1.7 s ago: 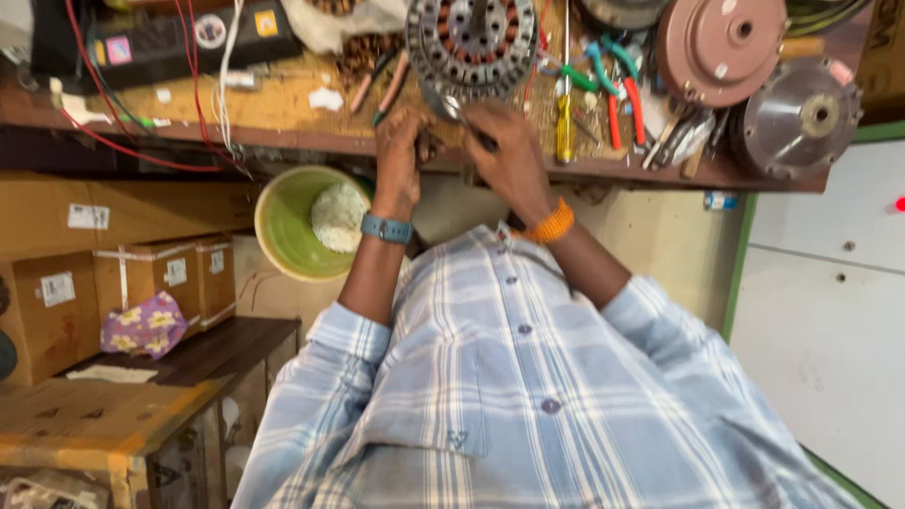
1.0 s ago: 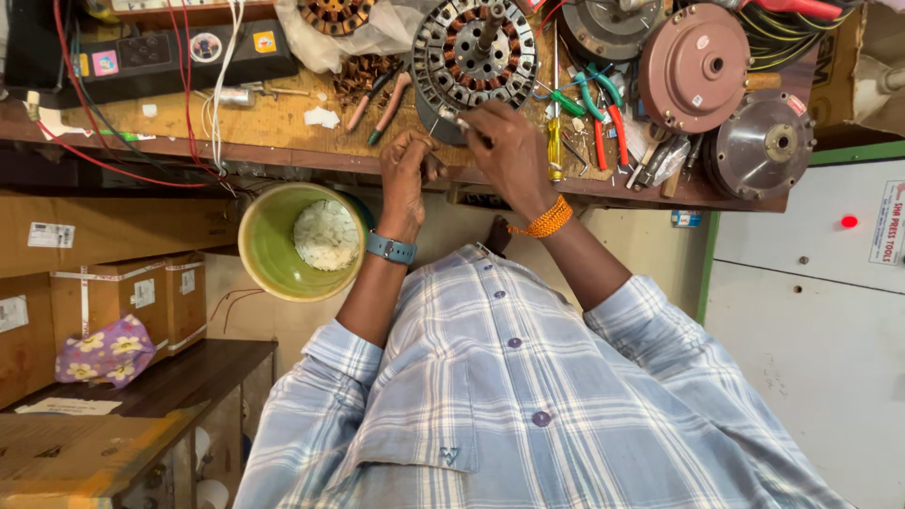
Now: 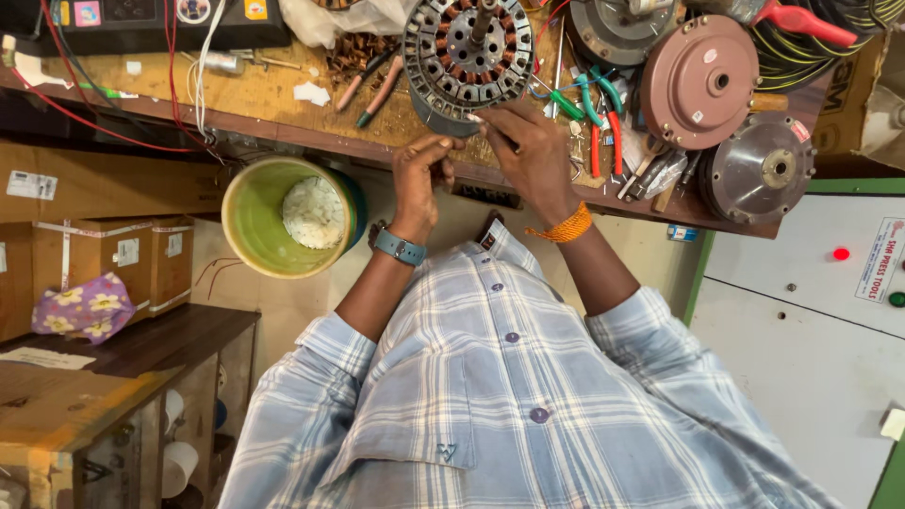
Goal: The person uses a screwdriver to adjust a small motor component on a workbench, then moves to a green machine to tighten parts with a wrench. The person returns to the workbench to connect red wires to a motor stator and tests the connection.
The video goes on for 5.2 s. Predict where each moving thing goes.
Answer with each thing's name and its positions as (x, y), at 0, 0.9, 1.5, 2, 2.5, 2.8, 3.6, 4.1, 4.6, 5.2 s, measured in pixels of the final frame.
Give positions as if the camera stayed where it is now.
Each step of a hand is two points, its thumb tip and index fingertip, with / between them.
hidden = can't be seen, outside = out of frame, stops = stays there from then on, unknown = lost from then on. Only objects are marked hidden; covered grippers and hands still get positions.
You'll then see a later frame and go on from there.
metal scissors: (495, 130) (507, 87) (514, 63) (495, 84) hidden hidden hidden hidden hidden hidden
left hand: (444, 141)/(458, 145) (427, 152)/(437, 148) unknown
right hand: (486, 135)/(480, 121) (466, 151)/(464, 138) (511, 107)/(518, 87) (590, 203)/(585, 196) (742, 485)/(742, 473) outside outside outside outside outside

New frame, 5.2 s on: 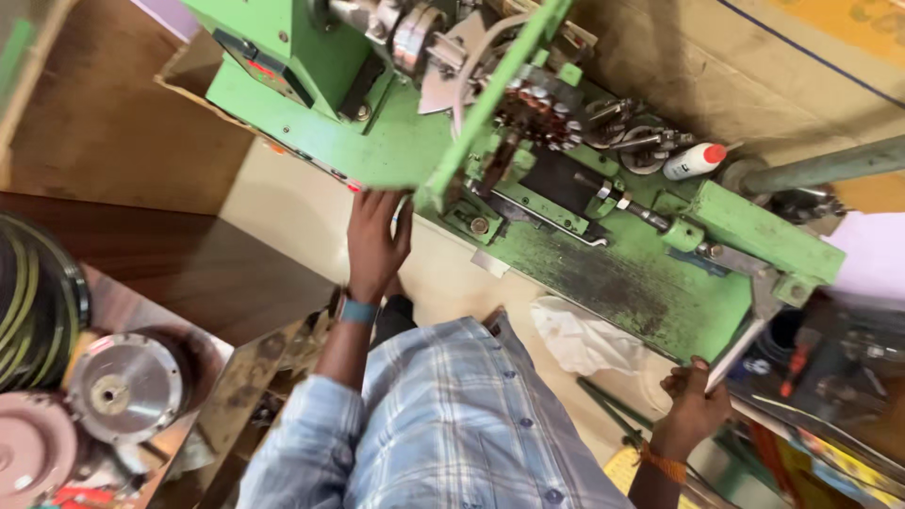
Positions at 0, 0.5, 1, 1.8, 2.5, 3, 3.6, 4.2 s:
steel lever handle: (737, 349) (744, 348) (750, 347) hidden hidden hidden hidden (789, 391)
curved steel winding arm: (382, 87) (382, 87) (373, 99) (364, 96) (363, 103) (354, 104) stops
copper-wound motor stator: (534, 110) (534, 110) (534, 110) (534, 110) (563, 115) (564, 106) (548, 104) (534, 107)
left hand: (405, 208)/(407, 195) (451, 167)/(454, 157) (445, 216)/(454, 191) (408, 226)/(427, 189) (435, 221)/(443, 179) (536, 161)/(542, 125) (528, 143)/(532, 123) (523, 123)/(531, 108)
right hand: (700, 364)/(691, 361) (735, 369)/(723, 369) (767, 372)/(743, 403) unknown

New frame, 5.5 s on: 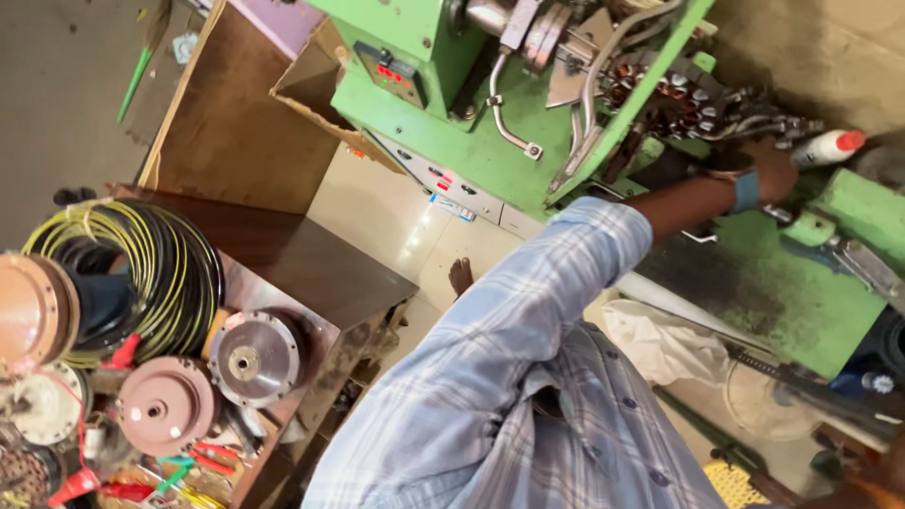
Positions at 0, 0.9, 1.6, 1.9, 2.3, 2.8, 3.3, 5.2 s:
curved steel winding arm: (495, 102) (495, 102) (514, 98) (500, 93) stops
copper-wound motor stator: (665, 99) (665, 99) (666, 83) (667, 78) (656, 116) (642, 115) (642, 114) (660, 81)
left hand: (799, 178)/(788, 174) (788, 200)/(824, 171) (554, 179)/(572, 168) (505, 149)/(510, 134) (586, 92)/(606, 98) (562, 78)/(571, 67) (590, 64)/(601, 49) unknown
right hand: outside/(894, 409) (863, 377)/(845, 391) (670, 56)/(684, 20) (660, 77)/(682, 37) (692, 85)/(691, 78) (690, 81)/(689, 72) (697, 72)/(694, 62) (632, 96)/(643, 50)

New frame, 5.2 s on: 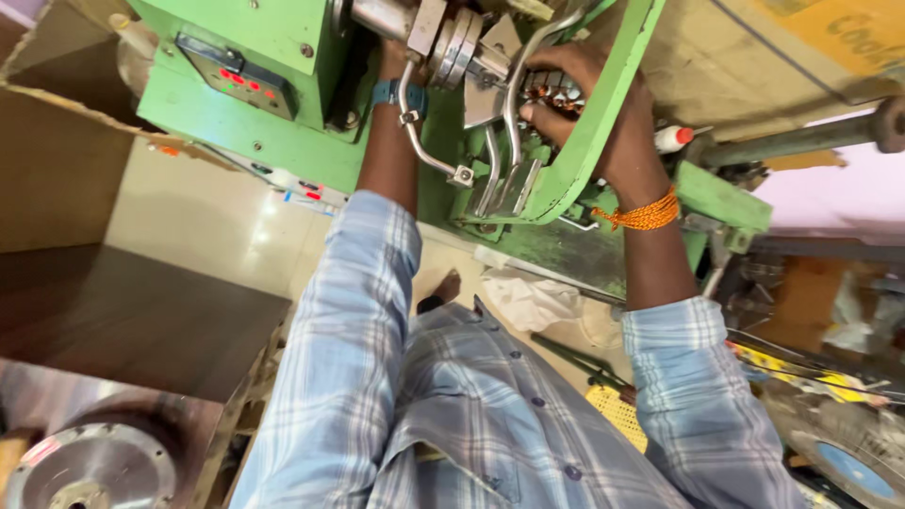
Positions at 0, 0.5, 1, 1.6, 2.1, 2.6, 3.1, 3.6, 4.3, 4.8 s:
curved steel winding arm: (409, 117) (409, 117) (449, 147) (493, 66) (430, 99) (430, 99) hidden hidden hidden hidden
copper-wound motor stator: (554, 92) (564, 91) (577, 83) (617, 70) (602, 67) (589, 64) (582, 62) (565, 77) (514, 65) hidden
right hand: (531, 107)/(539, 61) (544, 99)/(552, 60) (548, 95)/(563, 57) (621, 50)/(623, 12) outside (620, 9)/outside (583, 39)/(589, 10) (608, 72)/(603, 32) (591, 40)/(578, 33) (499, 147)/(479, 145)

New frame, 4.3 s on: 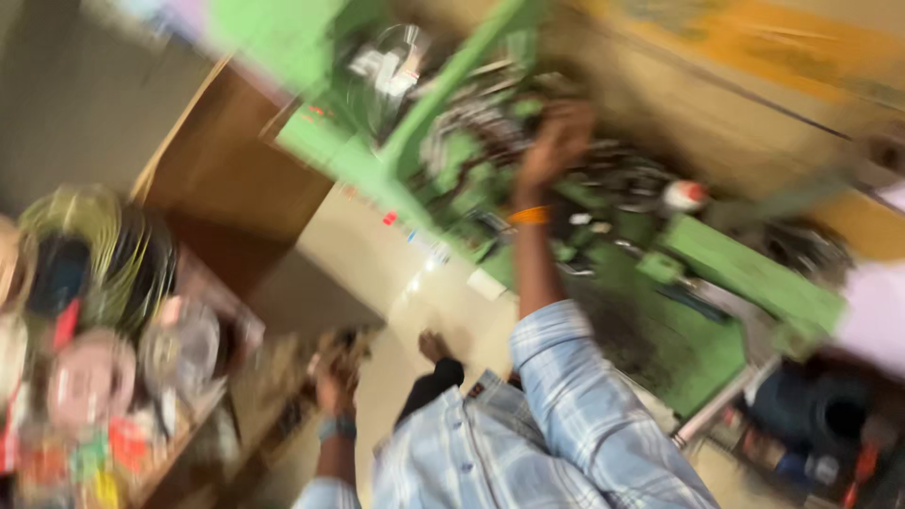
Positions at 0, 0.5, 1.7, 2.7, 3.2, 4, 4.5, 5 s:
left hand: (319, 340)/(350, 341) (345, 493)/(346, 485) outside outside outside outside outside outside
right hand: (567, 106)/(559, 102) (464, 184)/(458, 184) (173, 500)/(187, 499) outside outside outside unknown

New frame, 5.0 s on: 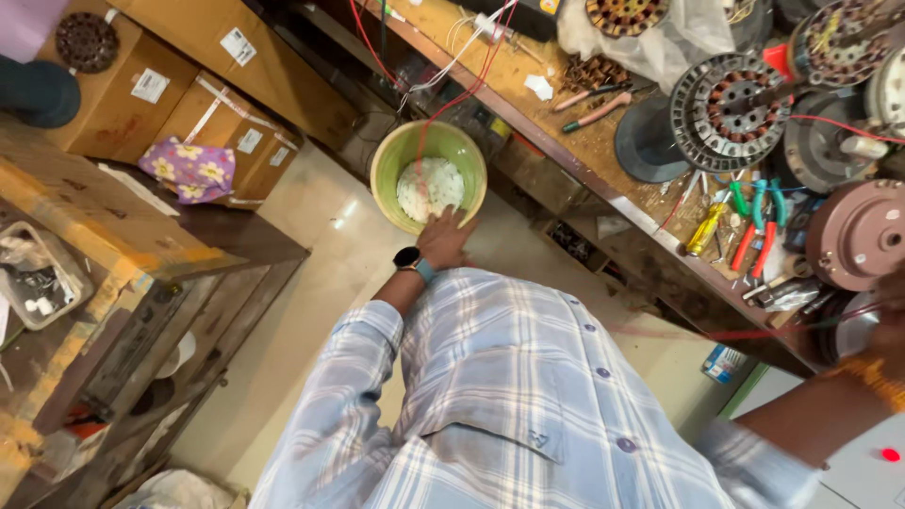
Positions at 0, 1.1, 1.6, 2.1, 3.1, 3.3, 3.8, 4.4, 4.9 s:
red test lead wires: (622, 329) (563, 352) (508, 248) (696, 259) (634, 218) (629, 212) stops
left hand: (475, 254)/(484, 215) outside (572, 25)/(585, 0) (713, 228)/(721, 230) (603, 148)/(614, 144) (601, 146)/(612, 144) (597, 146)/(611, 145) (592, 146)/(606, 144) (585, 146)/(599, 142)
right hand: outside/(902, 270) outside (798, 466)/(798, 473) (665, 288)/(659, 286) (757, 247)/(769, 233) (739, 246)/(752, 234) (698, 228)/(698, 207) (710, 226)/(714, 213) (732, 216)/(732, 210)

